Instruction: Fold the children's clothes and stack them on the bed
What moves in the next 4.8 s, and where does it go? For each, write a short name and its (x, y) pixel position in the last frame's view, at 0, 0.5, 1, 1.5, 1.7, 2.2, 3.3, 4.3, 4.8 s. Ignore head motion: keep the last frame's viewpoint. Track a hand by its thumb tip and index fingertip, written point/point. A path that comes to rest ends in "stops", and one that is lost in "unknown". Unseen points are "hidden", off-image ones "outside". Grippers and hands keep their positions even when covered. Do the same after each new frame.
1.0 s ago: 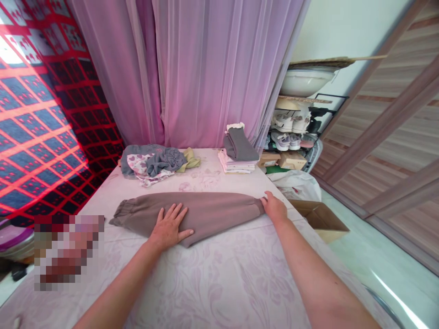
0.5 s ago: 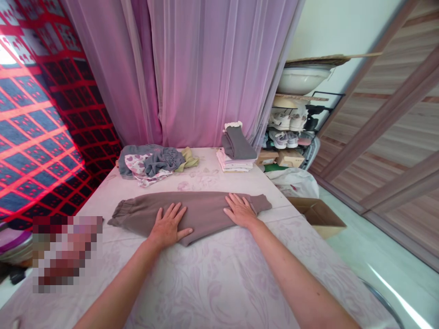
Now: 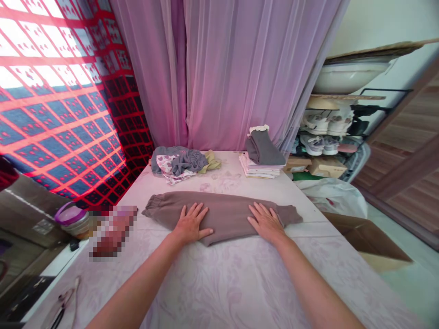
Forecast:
taupe sweatpants: (219, 215) (219, 215) (219, 217) (219, 216) (219, 217) (220, 217) (219, 213) (219, 211) (209, 207)
left hand: (212, 231)/(208, 209) (186, 214)/(185, 205) (162, 208)/(155, 205) (158, 214)/(162, 208) (155, 204)/(155, 202) (178, 205)/(178, 196) (222, 228)/(217, 211) unknown
right hand: (250, 218)/(249, 207) (251, 219)/(250, 208) (251, 219)/(250, 208) (252, 219)/(250, 209) (252, 219)/(250, 208) (252, 219)/(250, 208) (293, 215)/(299, 211) (291, 189)/(297, 187) (225, 162)/(230, 160)

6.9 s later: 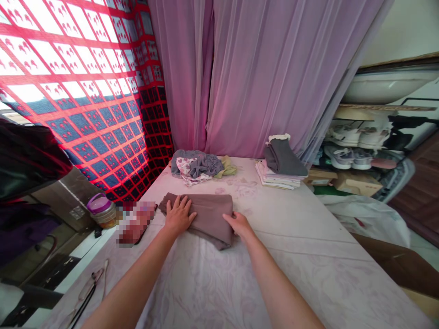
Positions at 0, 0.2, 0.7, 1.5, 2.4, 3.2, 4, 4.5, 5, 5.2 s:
taupe sweatpants: (207, 217) (212, 212) (245, 225) (237, 226) (239, 224) (241, 214) (273, 139) (283, 152) stops
left hand: (195, 211)/(192, 201) (199, 208)/(198, 202) (232, 213)/(227, 215) (230, 226)/(227, 212) (203, 217)/(201, 207) (201, 216)/(199, 206) (201, 220)/(201, 211) unknown
right hand: (223, 214)/(226, 210) (231, 212)/(232, 209) (259, 218)/(259, 206) (242, 221)/(243, 209) (272, 231)/(273, 232) (271, 207)/(269, 208) (306, 110)/(308, 105) (288, 161)/(295, 160) (287, 167)/(285, 167) (274, 181)/(274, 181)

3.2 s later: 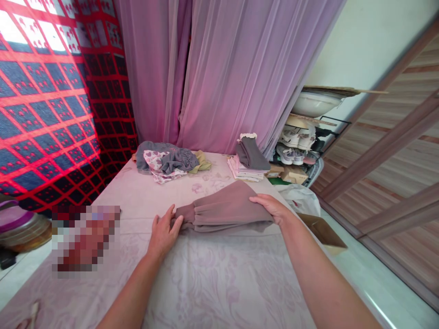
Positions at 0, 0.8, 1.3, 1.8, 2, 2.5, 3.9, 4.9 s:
taupe sweatpants: (223, 209) (250, 136) (253, 149) stops
right hand: (248, 200)/(247, 200) (277, 113)/(279, 110) (256, 158)/(261, 157) (256, 164)/(255, 163) (247, 175)/(247, 176) (227, 209)/(224, 210) stops

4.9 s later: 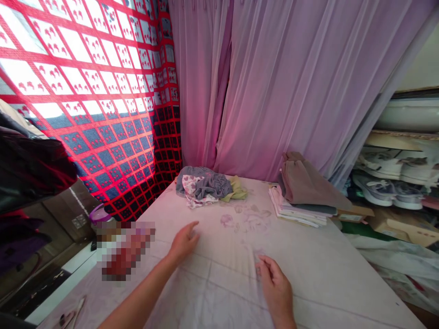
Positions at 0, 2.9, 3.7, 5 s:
light blue denim shorts: (193, 173) (197, 176) (235, 198) (240, 211)
tan garment: hidden (182, 179) (182, 179) (218, 175)
left hand: (196, 234)/(198, 223) (199, 186)/(199, 181) (257, 211)/(254, 221) (218, 183)/(213, 175)

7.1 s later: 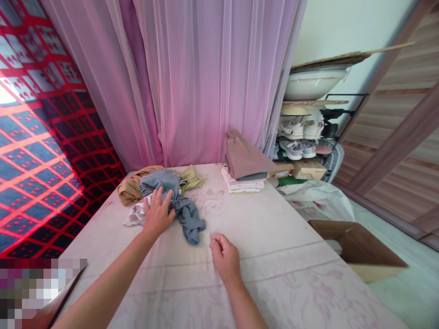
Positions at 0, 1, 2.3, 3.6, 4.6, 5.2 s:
blue ruffled shorts: (188, 218) (189, 270) (159, 260) (183, 282) (162, 287) (165, 283)
left hand: (172, 209)/(171, 193) (174, 277)/(180, 258) (155, 234)/(157, 233) (166, 256)/(166, 252) (141, 261)/(140, 259) (159, 261)/(161, 254)
right hand: (214, 240)/(210, 239) (232, 243)/(227, 236) (211, 204)/(214, 198) (247, 250)/(246, 247) (200, 281)/(205, 294) outside/(188, 316)

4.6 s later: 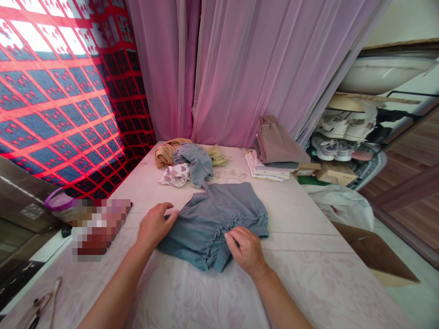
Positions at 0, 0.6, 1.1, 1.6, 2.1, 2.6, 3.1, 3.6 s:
blue ruffled shorts: (213, 222) (214, 223) (218, 217) (222, 224) (240, 218) (241, 218) (250, 210) (240, 223)
left hand: (177, 210)/(174, 209) (189, 214)/(189, 211) (180, 257)/(186, 232) (186, 212)/(183, 214) (247, 182)/(247, 183) (245, 187)/(249, 188) (221, 172)/(216, 173) (218, 186)/(214, 181)
right hand: (227, 233)/(228, 245) (213, 280)/(215, 255) (235, 242)/(230, 237) (244, 251)/(245, 253) (265, 232)/(266, 231) (264, 233)/(267, 226) (291, 220)/(290, 207) (274, 203)/(272, 198)

